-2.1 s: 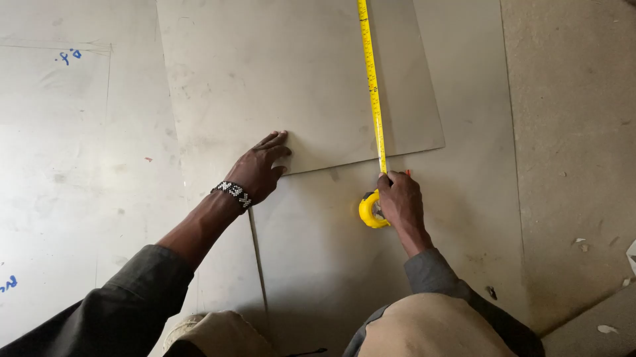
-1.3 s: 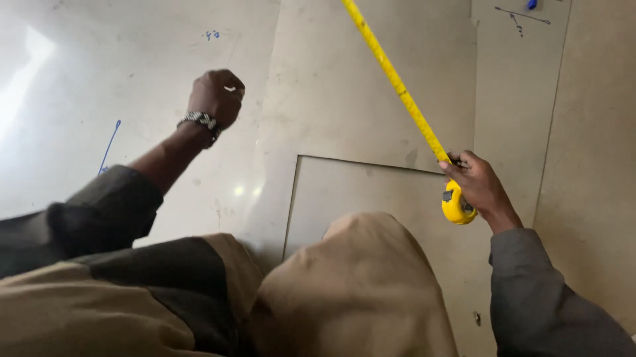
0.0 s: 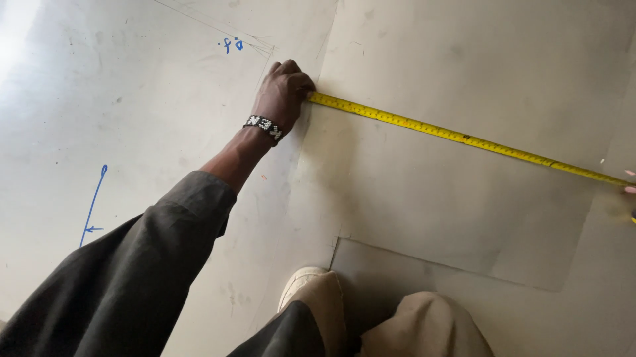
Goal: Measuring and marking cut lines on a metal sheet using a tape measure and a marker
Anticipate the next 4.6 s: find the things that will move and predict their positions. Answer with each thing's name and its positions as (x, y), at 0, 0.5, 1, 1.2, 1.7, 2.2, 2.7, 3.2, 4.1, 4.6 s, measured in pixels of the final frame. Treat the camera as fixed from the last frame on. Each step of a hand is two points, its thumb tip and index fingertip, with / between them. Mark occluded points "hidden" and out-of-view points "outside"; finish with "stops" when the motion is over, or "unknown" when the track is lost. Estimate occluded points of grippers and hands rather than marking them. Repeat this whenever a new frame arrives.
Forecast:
yellow tape measure: (467, 140) (426, 108) (432, 116) (430, 117) (425, 118) stops
blue marking pencil: hidden hidden hidden (486, 104) (457, 103) (360, 105) (329, 106) (329, 106) (334, 107) (337, 108)
left hand: (308, 89)/(315, 93) (268, 68)/(280, 73) (290, 81)/(304, 85) (291, 82)/(305, 86) (313, 92)/(313, 92) stops

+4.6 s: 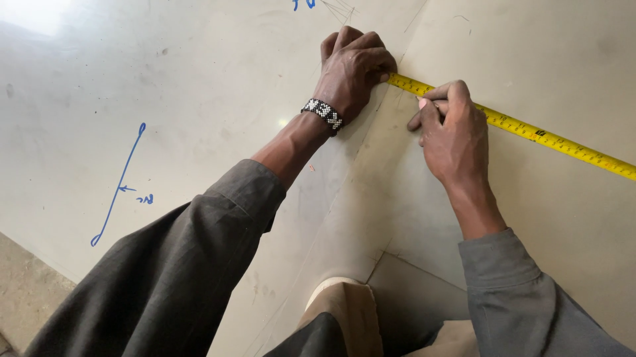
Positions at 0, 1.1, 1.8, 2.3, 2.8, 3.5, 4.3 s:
yellow tape measure: (539, 135) (539, 136) (538, 136) (538, 138) (538, 137) (549, 143) (508, 124)
blue marking pencil: (423, 100) (423, 99) (439, 107) (416, 132) (438, 105) (450, 133) (513, 134)
right hand: (427, 101)/(430, 108) (428, 98)/(429, 109) (445, 107)/(443, 117) (432, 113)/(434, 129) (447, 104)/(444, 114) (467, 132)/(455, 150) (517, 134)/(516, 142)

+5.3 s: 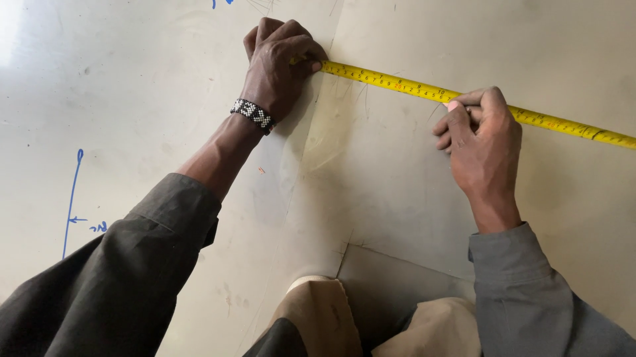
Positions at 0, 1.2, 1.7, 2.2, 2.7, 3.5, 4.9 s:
yellow tape measure: (447, 96) (480, 103) (480, 103) (480, 102) (480, 104) (478, 103) (498, 108)
blue marking pencil: (451, 106) (496, 114) (494, 116) (491, 117) (496, 117) (497, 129) (594, 142)
right hand: (455, 104)/(456, 115) (497, 118)/(501, 125) (491, 117)/(493, 121) (486, 116)/(489, 124) (495, 119)/(495, 124) (488, 126)/(489, 137) (587, 139)/(586, 141)

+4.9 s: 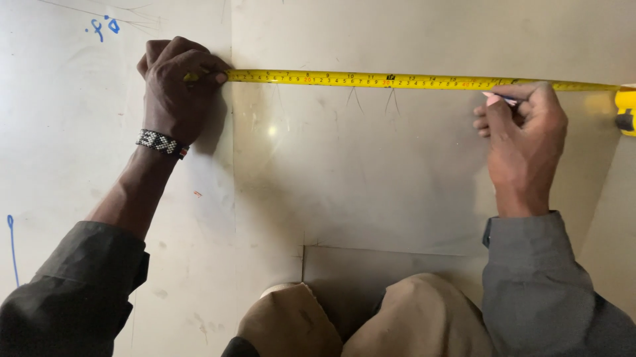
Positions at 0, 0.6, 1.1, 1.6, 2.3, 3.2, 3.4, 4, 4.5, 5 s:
yellow tape measure: (412, 81) (421, 81) (421, 81) (421, 81) (428, 80) (437, 77) (466, 81) (471, 80) stops
blue marking pencil: (500, 98) (486, 95) (486, 98) (483, 94) (570, 80) (540, 64) (542, 64) (541, 66) (539, 96) (532, 100)
left hand: (225, 77)/(225, 73) (223, 77)/(224, 71) (223, 76)/(224, 70) (222, 76)/(223, 70) (222, 73)/(223, 69) (398, 83)/(410, 62) (449, 81)/(456, 73) (450, 73)/(457, 84) stops
right hand: (493, 96)/(493, 98) (484, 92)/(480, 100) (475, 98)/(478, 105) (481, 92)/(478, 97) (559, 77)/(551, 70) (521, 80)/(526, 74) (519, 84)/(526, 76) (527, 83)/(531, 71) (537, 96)/(533, 96) (521, 99)/(521, 103)

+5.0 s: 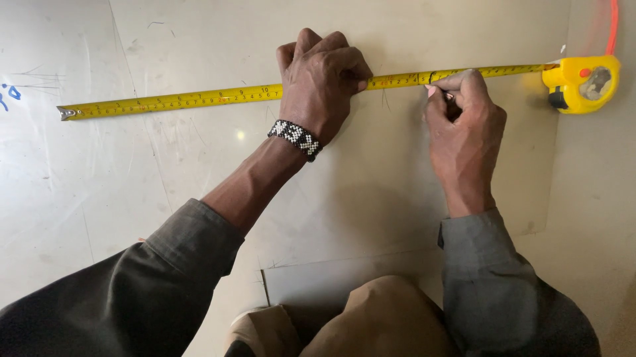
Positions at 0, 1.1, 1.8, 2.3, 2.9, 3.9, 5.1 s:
yellow tape measure: (380, 82) (382, 82) (382, 80) (381, 79) (381, 80) (489, 75) (499, 74)
blue marking pencil: (443, 93) (478, 103) (523, 82) (524, 84) (525, 81) (616, 40) hidden
left hand: (358, 80)/(365, 88) (359, 82)/(365, 88) (364, 81)/(365, 84) (363, 79)/(367, 83) (362, 79)/(368, 82) (459, 84)/(471, 73) (478, 62)/(495, 70)
right hand: (433, 94)/(434, 99) (480, 107)/(470, 109) (516, 80)/(517, 82) (515, 81)/(517, 83) (522, 82)/(518, 83) (561, 89)/(598, 54) outside

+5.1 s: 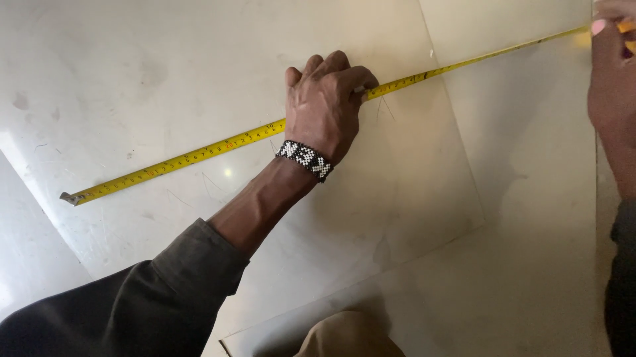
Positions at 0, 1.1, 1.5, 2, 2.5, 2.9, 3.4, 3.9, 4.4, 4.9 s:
blue marking pencil: hidden (425, 92) (420, 90) (449, 84) (441, 84) (438, 85) (436, 96) (440, 82) (460, 75) (445, 48)
right hand: (585, 21)/(573, 19) (414, 95)/(419, 95) (414, 91)/(422, 94) (436, 87)/(437, 92) (430, 83)/(434, 82) (429, 85)/(433, 84) (428, 100)/(428, 103) (430, 83)/(433, 84) (453, 74)/(448, 74) (437, 67)/(445, 54)

